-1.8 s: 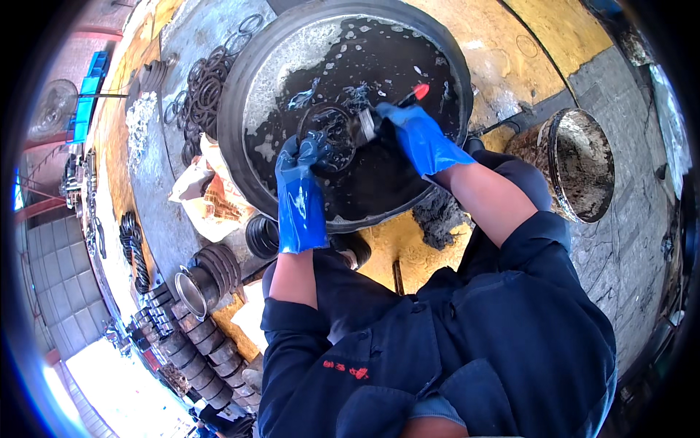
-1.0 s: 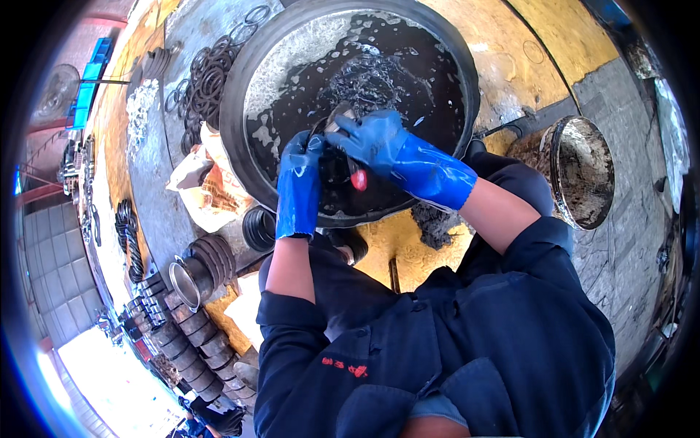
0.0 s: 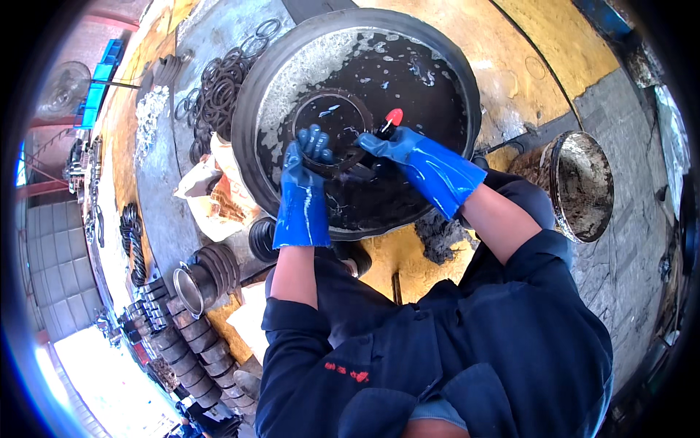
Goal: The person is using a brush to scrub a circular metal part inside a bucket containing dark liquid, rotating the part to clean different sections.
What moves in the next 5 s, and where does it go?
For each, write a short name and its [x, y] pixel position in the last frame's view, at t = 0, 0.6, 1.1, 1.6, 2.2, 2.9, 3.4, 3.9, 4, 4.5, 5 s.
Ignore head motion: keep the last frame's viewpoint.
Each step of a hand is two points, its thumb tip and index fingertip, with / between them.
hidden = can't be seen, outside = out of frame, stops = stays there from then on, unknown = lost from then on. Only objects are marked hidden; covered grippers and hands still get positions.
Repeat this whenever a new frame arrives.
paintbrush with red-tipped black handle: [372, 145] [380, 143] [368, 139] [365, 147] [381, 119] [404, 105] [409, 103] [417, 99] [418, 97] [413, 101] [418, 97]
dark metal ring: [332, 129] [356, 161] [338, 142] [339, 130] [345, 140] [320, 121] [310, 128] [347, 161] [307, 135] hidden hidden
left hand: [288, 145]/[299, 133] [343, 164]/[336, 154] [327, 153]/[323, 150] [327, 146]/[328, 141] [332, 156]/[325, 152] [303, 145]/[309, 139] [292, 150]/[297, 146] [323, 165]/[330, 164] [276, 151]/[286, 150] [349, 151]/[331, 138] [374, 148]/[368, 138]
right hand: [361, 137]/[364, 142] [385, 146]/[383, 133] [367, 139]/[360, 127] [360, 139]/[355, 140] [374, 116]/[369, 115] [401, 95]/[397, 100] [399, 100]/[394, 100] [415, 87]/[411, 87] [413, 86]/[408, 85] [409, 91]/[403, 93] [406, 88]/[402, 89]

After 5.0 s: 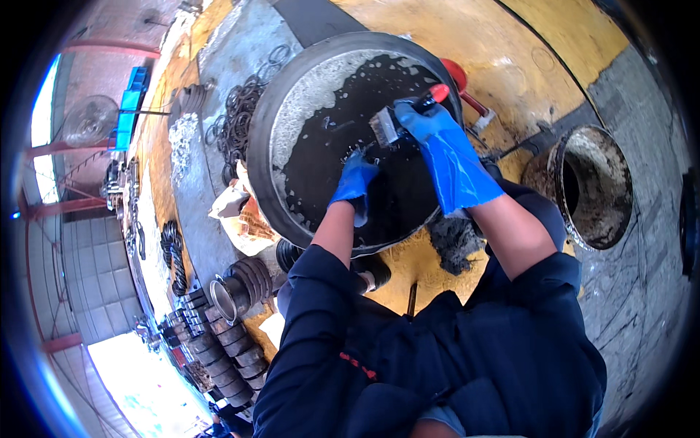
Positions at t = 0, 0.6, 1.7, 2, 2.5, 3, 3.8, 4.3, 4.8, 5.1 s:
paintbrush with red-tipped black handle: [405, 115] [395, 114] [396, 114] [395, 117] [375, 135] [381, 139] [393, 143] [356, 174] [386, 174] [398, 158]
dark metal ring: hidden hidden hidden [358, 172] [353, 192] [345, 188] [350, 177] [335, 194] [326, 188] [324, 185]
left hand: [379, 166]/[374, 156] [392, 185]/[392, 177] [367, 186]/[366, 175] [364, 204]/[359, 186] [339, 198]/[344, 194] [332, 199]/[334, 192] [340, 193]/[341, 184] [333, 198]/[338, 184] [334, 183]/[339, 184] [321, 185]/[325, 181]
right hand: [390, 108]/[389, 109] [388, 108]/[388, 113] [385, 110]/[386, 116] [388, 113]/[390, 118] [362, 134]/[358, 139] [364, 143]/[363, 147] [381, 140]/[379, 141] [354, 167]/[346, 171] [381, 165]/[375, 170] [393, 153]/[386, 152]

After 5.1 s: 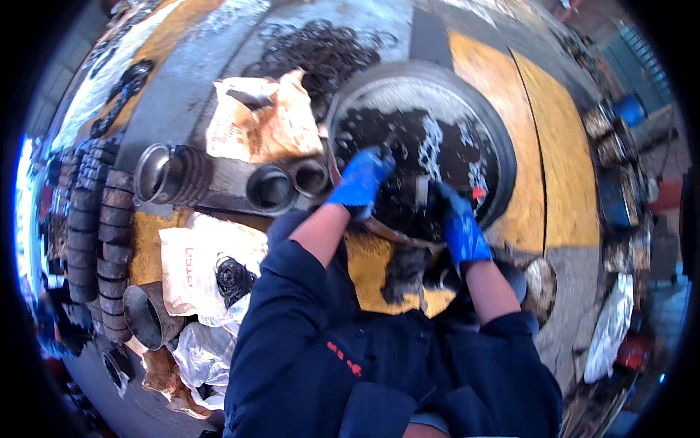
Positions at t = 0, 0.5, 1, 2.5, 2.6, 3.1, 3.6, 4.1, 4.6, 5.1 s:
paintbrush with red-tipped black handle: [437, 192] [426, 181] [435, 175] [472, 190] [471, 189] [470, 196] [422, 177] [421, 179] [432, 186] [427, 192]
dark metal ring: [390, 162] [395, 174] [412, 177] [442, 157] [439, 157] [433, 189] [399, 171] [410, 164] [414, 176] [393, 187]
left hand: [394, 160]/[389, 159] [393, 172]/[391, 169] [404, 178]/[400, 171] [422, 161]/[424, 158] [413, 173]/[408, 161] [411, 185]/[414, 176] [408, 164]/[410, 167] [404, 158]/[409, 158] [409, 168]/[410, 168] [390, 184]/[394, 167]
right hand: [439, 186]/[432, 181] [420, 190]/[421, 178] [424, 185]/[424, 175] [456, 188]/[456, 182] [454, 188]/[453, 184] [447, 199]/[449, 194] [421, 180]/[423, 169] [427, 175]/[415, 170] [425, 186]/[429, 175] [420, 193]/[417, 188]

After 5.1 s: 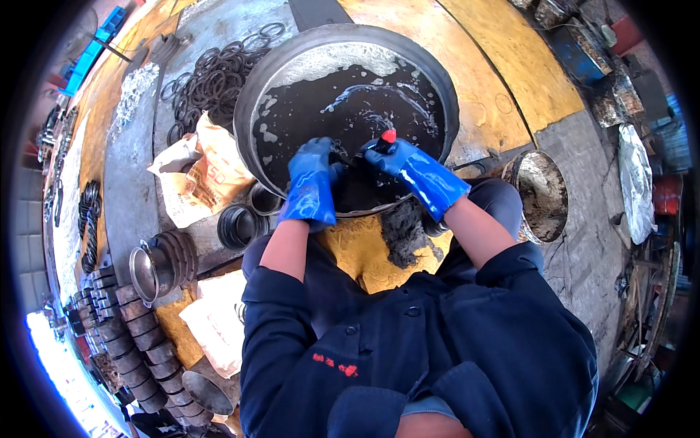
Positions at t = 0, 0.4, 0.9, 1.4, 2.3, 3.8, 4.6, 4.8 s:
paintbrush with red-tipped black handle: [376, 149] [369, 155] [380, 126] [389, 133] [351, 119] [369, 162] [372, 154] [388, 151]
dark metal ring: [342, 162] [340, 162] [348, 149] [334, 154] [325, 150] [326, 145] [332, 141] [343, 130]
left hand: [338, 161]/[333, 143] [346, 165]/[347, 164] [334, 157]/[335, 144] [319, 144]/[324, 140] [314, 139]/[316, 131] [321, 136]/[322, 129] [321, 133]/[325, 124] [312, 124]/[321, 116]
right hand: [369, 154]/[366, 150] [360, 161]/[358, 159] [363, 125]/[360, 131] [372, 131]/[369, 133] [346, 126]/[345, 116] [358, 163]/[358, 161] [364, 153]/[362, 151] [379, 143]/[377, 144]

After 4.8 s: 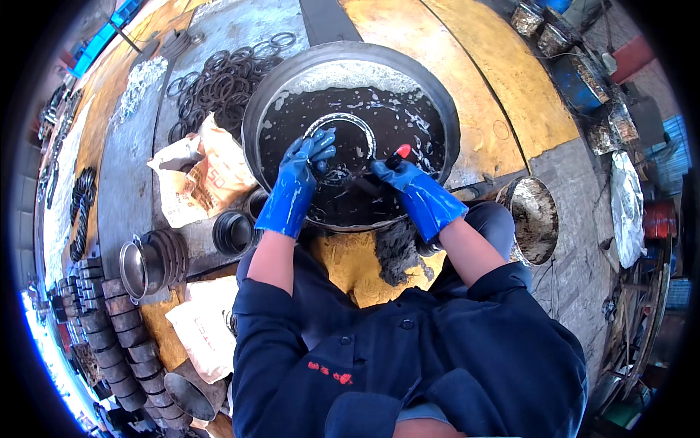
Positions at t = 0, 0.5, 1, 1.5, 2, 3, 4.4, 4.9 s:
paintbrush with red-tipped black handle: [382, 171] [363, 176] [361, 153] [367, 175] [359, 148] [378, 168] [362, 173] [352, 158]
dark metal ring: [340, 148] [345, 175] [329, 174] [323, 159] [319, 164] [343, 148] [319, 159] [322, 162]
left hand: [311, 140]/[320, 133] [350, 178]/[354, 157] [325, 158]/[329, 151] [319, 151]/[320, 142] [313, 154]/[313, 146] [320, 144]/[326, 133] [311, 149]/[311, 137] [325, 154]/[324, 140]
right hand: [374, 163]/[371, 163] [368, 181]/[367, 169] [352, 158]/[346, 148] [361, 168]/[362, 169] [354, 152]/[349, 142] [368, 167]/[367, 166] [358, 168]/[356, 167] [351, 159]/[344, 146]

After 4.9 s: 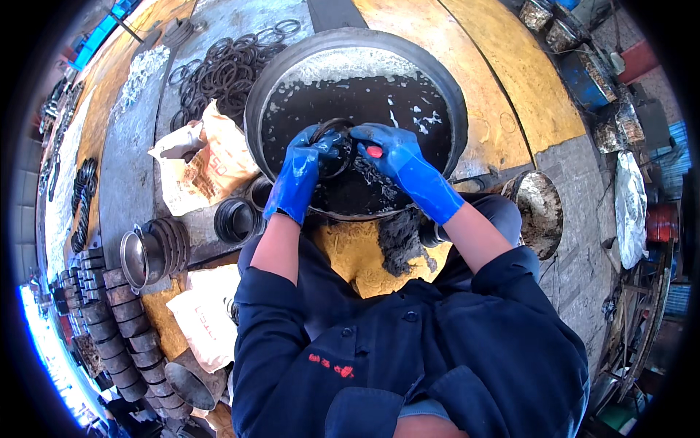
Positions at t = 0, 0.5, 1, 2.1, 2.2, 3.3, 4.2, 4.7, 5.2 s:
paintbrush with red-tipped black handle: [363, 145] [356, 161] [384, 158] [385, 137] [370, 121] [360, 165] [367, 165] [402, 166] [403, 173]
dark metal ring: [331, 148] [343, 143] [326, 145] [323, 153] [330, 152] [331, 140] [331, 139] [331, 120] [339, 128]
left hand: [335, 140]/[334, 126] [335, 139]/[337, 125] [328, 139]/[324, 127] [311, 141]/[317, 131] [318, 137]/[324, 129] [322, 128]/[326, 122] [324, 124]/[335, 127] [350, 154]/[351, 148] [359, 162]/[355, 157]
right hand: [362, 146]/[355, 133] [358, 154]/[349, 156] [376, 160]/[381, 152] [378, 137]/[377, 132] [367, 124]/[364, 117] [355, 156]/[355, 153] [367, 158]/[363, 153] [398, 174]/[398, 162] [397, 174]/[396, 164]

